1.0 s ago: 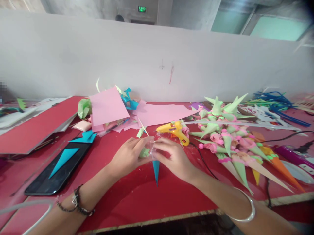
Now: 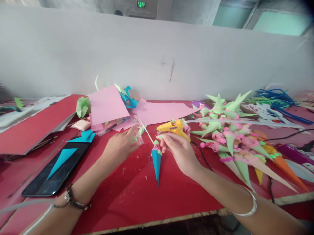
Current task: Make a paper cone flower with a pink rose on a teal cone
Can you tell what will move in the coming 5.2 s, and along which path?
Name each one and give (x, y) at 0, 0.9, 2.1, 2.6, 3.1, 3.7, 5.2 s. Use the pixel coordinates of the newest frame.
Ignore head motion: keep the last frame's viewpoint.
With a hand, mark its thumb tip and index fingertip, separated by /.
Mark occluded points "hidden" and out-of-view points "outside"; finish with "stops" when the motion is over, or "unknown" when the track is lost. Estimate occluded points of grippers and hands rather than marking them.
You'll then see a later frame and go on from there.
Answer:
teal paper cone with pink rose and green trim: (156, 161) (156, 161) (156, 161) (156, 161) (156, 161) (157, 159) (152, 150)
small clear bag of light green clay: (137, 140) (125, 141) stops
left hand: (137, 143)/(138, 127) (151, 152)/(156, 148) (152, 144)/(150, 146) (152, 144)/(156, 146) (152, 148)/(150, 141) (160, 161)/(154, 150) (159, 153)/(157, 145)
right hand: (165, 136)/(160, 142) (155, 148)/(157, 161) (156, 151)/(149, 139) (157, 146)/(149, 142) (158, 143)/(156, 145) (158, 144)/(154, 148) (157, 146)/(151, 145)

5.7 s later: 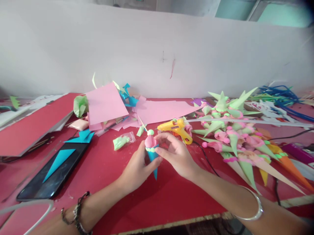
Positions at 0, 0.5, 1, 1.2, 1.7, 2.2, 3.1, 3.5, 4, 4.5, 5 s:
teal paper cone with pink rose and green trim: (152, 153) (153, 152) (155, 163) (154, 163) (163, 161) stops
small clear bag of light green clay: (123, 140) (123, 140) (123, 140) (126, 138) (132, 142) (146, 160) (153, 166) (149, 153) (152, 153) (152, 150) (149, 148)
left hand: (161, 157)/(157, 140) (160, 156)/(159, 141) (142, 144)/(139, 142) (134, 141)/(129, 132) (143, 146)/(139, 132) (154, 157)/(153, 141) (152, 157)/(162, 142) (152, 155)/(153, 141) (152, 156)/(158, 135) (150, 154)/(154, 140) (155, 154)/(153, 141)
right hand: (156, 147)/(154, 140) (156, 147)/(155, 138) (152, 155)/(154, 136) (152, 157)/(153, 137) (154, 148)/(151, 141) (154, 152)/(149, 156) (153, 158)/(148, 158) (156, 149)/(155, 153) (155, 155)/(153, 158) (160, 143)/(159, 148) (158, 146)/(153, 150)

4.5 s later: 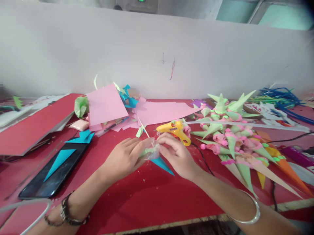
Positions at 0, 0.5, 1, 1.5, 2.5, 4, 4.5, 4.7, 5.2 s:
teal paper cone with pink rose and green trim: (160, 163) (160, 163) (160, 163) (160, 163) (160, 163) (153, 171) (131, 134) (130, 135) (138, 141)
small clear bag of light green clay: (149, 151) (147, 150) (148, 150) (126, 142) (117, 141) stops
left hand: (147, 155)/(152, 141) (152, 155)/(151, 142) (147, 149)/(147, 149) (123, 144)/(127, 132) (156, 150)/(157, 138) (157, 156)/(149, 140) (138, 130)/(137, 128) (137, 128)/(136, 127) (146, 142)/(144, 129)
right hand: (158, 145)/(157, 149) (156, 148)/(151, 151) (154, 146)/(153, 149) (154, 145)/(155, 150) (158, 143)/(154, 141) (159, 147)/(155, 152) (156, 121)/(151, 120) (144, 130)/(141, 127) (145, 133)/(142, 129)

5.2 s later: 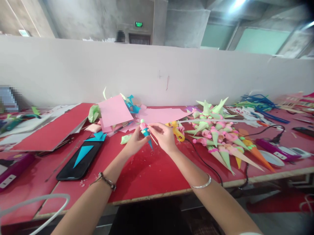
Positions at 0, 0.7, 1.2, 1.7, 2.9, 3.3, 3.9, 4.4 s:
teal paper cone with pink rose and green trim: (146, 134) (146, 134) (147, 134) (146, 134) (145, 146) (148, 154) stops
small clear bag of light green clay: (126, 139) (126, 139) (126, 139) (126, 139) (126, 139) (133, 135) (141, 136) (142, 139)
left hand: (151, 136)/(149, 127) (151, 136)/(149, 130) (151, 136)/(149, 130) (150, 136)/(149, 127) (132, 134)/(128, 124) (137, 137)/(135, 133) (144, 140)/(143, 133) (144, 140)/(145, 131)
right hand: (150, 128)/(148, 126) (150, 130)/(145, 130) (148, 130)/(145, 129) (147, 130)/(144, 124) (141, 144)/(140, 138) (144, 138)/(143, 134) (142, 140)/(142, 141) (142, 140)/(142, 141)

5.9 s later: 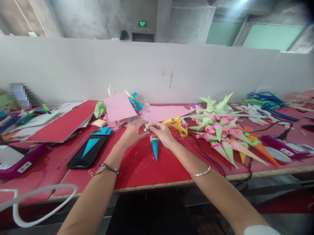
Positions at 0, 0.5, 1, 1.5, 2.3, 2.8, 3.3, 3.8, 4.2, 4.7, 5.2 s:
teal paper cone with pink rose and green trim: (155, 145) (155, 145) (155, 145) (155, 145) (155, 145) (156, 146) (154, 145) (149, 131) (149, 128) stops
left hand: (150, 132)/(150, 123) (149, 128)/(150, 125) (149, 126)/(148, 124) (147, 125)/(147, 126) (152, 130)/(151, 133) (159, 142)/(155, 133) (159, 144)/(157, 134) (151, 129)/(148, 122) (151, 128)/(150, 122) (152, 128)/(153, 121) (152, 129)/(152, 118)
right hand: (149, 127)/(148, 127) (150, 126)/(148, 126) (151, 126)/(148, 125) (152, 126)/(147, 122) (153, 123)/(152, 123) (155, 121)/(152, 121) (155, 122)/(153, 121) (154, 122)/(152, 121) (154, 123)/(152, 122) (153, 123)/(151, 122) (152, 124)/(153, 120)

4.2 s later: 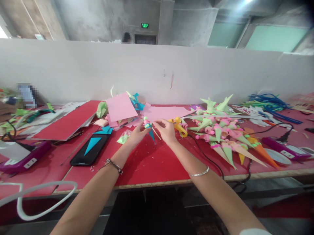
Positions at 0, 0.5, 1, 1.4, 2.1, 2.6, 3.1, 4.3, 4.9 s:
left hand: (151, 128)/(150, 122) (152, 128)/(153, 121) (152, 129)/(152, 119) (152, 128)/(152, 118) (152, 131)/(147, 115) (149, 133)/(153, 128) (148, 134)/(152, 129) (150, 136)/(155, 132) (149, 134)/(153, 133)
right hand: (154, 123)/(153, 123) (153, 124)/(151, 123) (152, 124)/(153, 120) (152, 123)/(148, 120) (149, 127)/(149, 119) (147, 131)/(146, 120) (145, 133)/(146, 125) (141, 139)/(140, 129) (144, 132)/(144, 123)

